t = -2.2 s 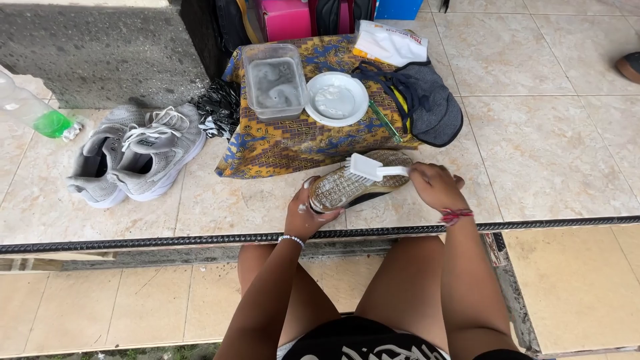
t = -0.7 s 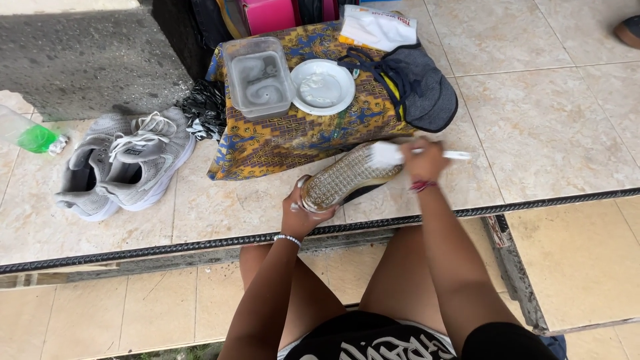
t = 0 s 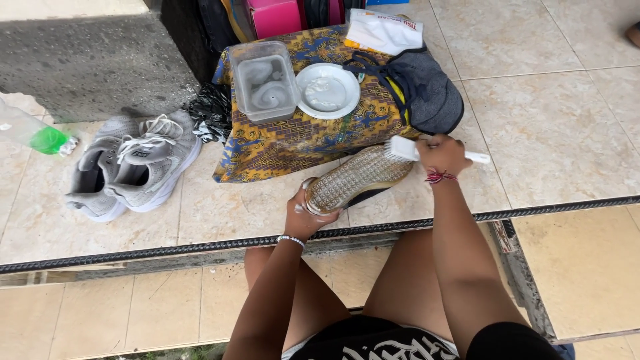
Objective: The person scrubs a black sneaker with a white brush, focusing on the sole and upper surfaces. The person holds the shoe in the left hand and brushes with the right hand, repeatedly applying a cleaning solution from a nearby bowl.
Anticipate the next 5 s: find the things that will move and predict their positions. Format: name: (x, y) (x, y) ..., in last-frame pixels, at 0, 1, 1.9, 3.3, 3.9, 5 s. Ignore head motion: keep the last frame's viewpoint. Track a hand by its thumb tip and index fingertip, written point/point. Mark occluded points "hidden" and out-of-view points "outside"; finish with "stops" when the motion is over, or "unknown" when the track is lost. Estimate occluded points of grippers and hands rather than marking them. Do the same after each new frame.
white scrub brush: (432, 154) (390, 153) (391, 165) (354, 160) (356, 164) (416, 149)
right hand: (422, 143)/(428, 147) (371, 149)/(381, 155) (374, 154)/(385, 164) (334, 149)/(348, 161) (341, 157)/(349, 165) (400, 136)/(407, 143)

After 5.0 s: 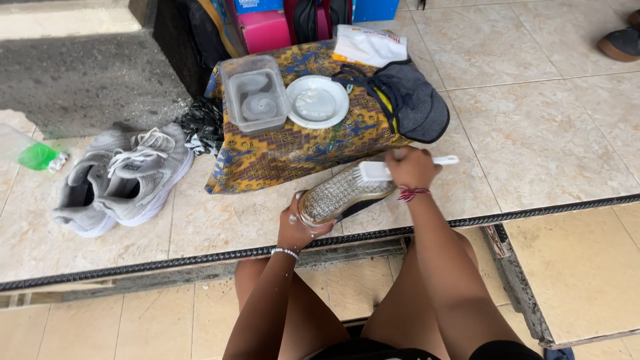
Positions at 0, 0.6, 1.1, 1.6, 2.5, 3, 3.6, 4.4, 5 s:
black sneaker with tan sole: (350, 194) (353, 192) (355, 182) (354, 182) (353, 186) (352, 191) (351, 192) (350, 202) (356, 204)
white scrub brush: (404, 166) (368, 183) (408, 162) (412, 158) (373, 184) (357, 185) (380, 175) (402, 175) (385, 180)
right hand: (388, 154)/(396, 160) (355, 170)/(367, 184) (395, 149)/(401, 159) (394, 149)/(402, 153) (358, 174)/(369, 184) (340, 175)/(353, 185) (359, 164)/(370, 173) (387, 162)/(395, 170) (365, 172)/(375, 179)

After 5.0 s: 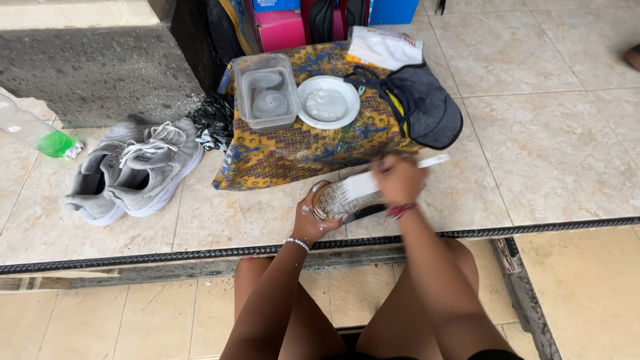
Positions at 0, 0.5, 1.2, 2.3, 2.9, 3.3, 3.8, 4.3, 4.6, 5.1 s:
white scrub brush: (392, 174) (456, 173) (439, 168) (370, 170) (380, 163) (393, 177) (452, 180) (405, 170) (428, 179) (411, 163)
right hand: (372, 165)/(382, 172) (438, 160)/(448, 165) (417, 157)/(428, 166) (345, 161)/(360, 172) (359, 159)/(367, 163) (373, 166)/(382, 178) (440, 168)/(444, 173) (388, 160)/(395, 166) (409, 168)/(415, 175) (391, 153)/(398, 158)

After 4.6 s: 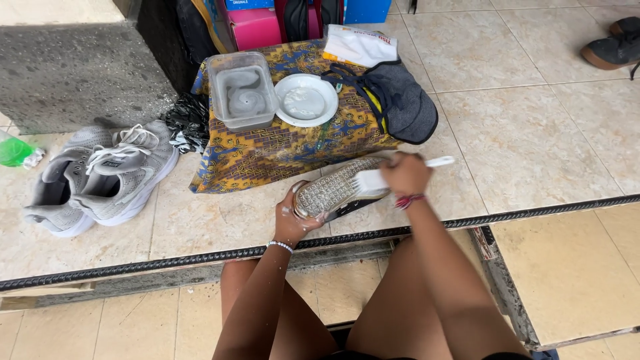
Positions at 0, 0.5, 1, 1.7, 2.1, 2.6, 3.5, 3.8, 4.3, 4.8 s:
white scrub brush: (401, 172) (384, 157) (331, 183) (402, 179) (372, 169) (323, 187) (412, 164) (395, 164) (436, 158) (374, 169)
left hand: (329, 214)/(309, 183) (328, 215)/(309, 183) (331, 214)/(312, 185) (333, 215)/(313, 183) (330, 215)/(312, 183) (330, 217)/(313, 185) (327, 218)/(315, 183) (328, 219)/(317, 178) (306, 221)/(315, 191) (306, 199)/(305, 200)
right hand: (383, 162)/(389, 169) (364, 148)/(372, 153) (312, 170)/(323, 180) (386, 171)/(389, 175) (357, 159)/(362, 166) (304, 176)/(313, 182) (402, 150)/(404, 158) (384, 146)/(385, 161) (429, 140)/(432, 156) (354, 163)/(364, 171)

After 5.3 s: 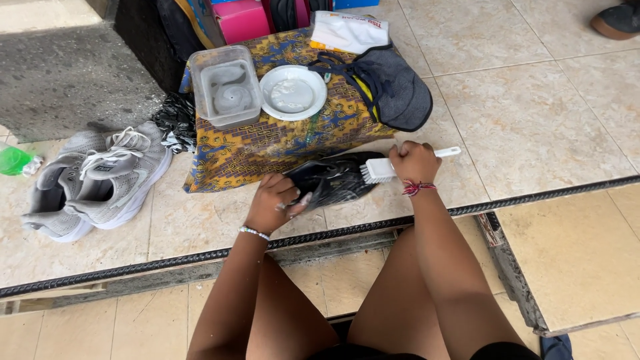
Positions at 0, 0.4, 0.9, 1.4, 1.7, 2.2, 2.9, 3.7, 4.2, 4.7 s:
white scrub brush: (408, 162) (396, 164) (379, 175) (371, 170) (383, 162) (394, 155) (367, 174) (375, 161) (366, 170) (357, 172)
left hand: (310, 196)/(296, 197) (337, 189)/(312, 178) (322, 164)/(309, 174) (327, 161)/(314, 171) (326, 162)/(311, 170) (320, 164)/(327, 174) (316, 159)/(315, 165) (316, 162)/(327, 172) (317, 164)/(329, 172) (314, 159)/(324, 167)
right hand: (393, 148)/(401, 159) (378, 148)/(388, 162) (359, 160)/(371, 176) (358, 163)/(361, 169) (369, 149)/(377, 162) (381, 142)/(387, 155) (359, 159)/(366, 180) (368, 144)/(370, 167) (355, 152)/(359, 173) (344, 161)/(352, 176)

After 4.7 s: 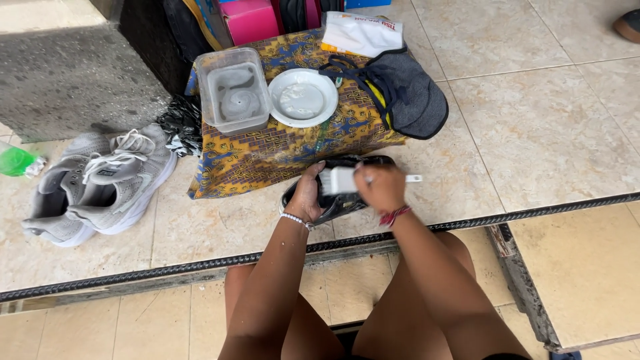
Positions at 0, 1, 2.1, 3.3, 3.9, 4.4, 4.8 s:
white scrub brush: (370, 180) (385, 173) (264, 97) (357, 170) (360, 182) (358, 186) (375, 170)
left hand: (325, 165)/(335, 173) (327, 163)/(339, 171) (329, 162)/(332, 164) (315, 163)/(321, 171) (323, 156)/(321, 164) (321, 161)/(329, 166) (321, 162)/(329, 167)
right hand: (357, 168)/(365, 183) (381, 163)/(385, 184) (268, 100)/(263, 93) (373, 178)/(367, 176) (351, 173)/(366, 177) (347, 174)/(362, 186) (357, 162)/(378, 174)

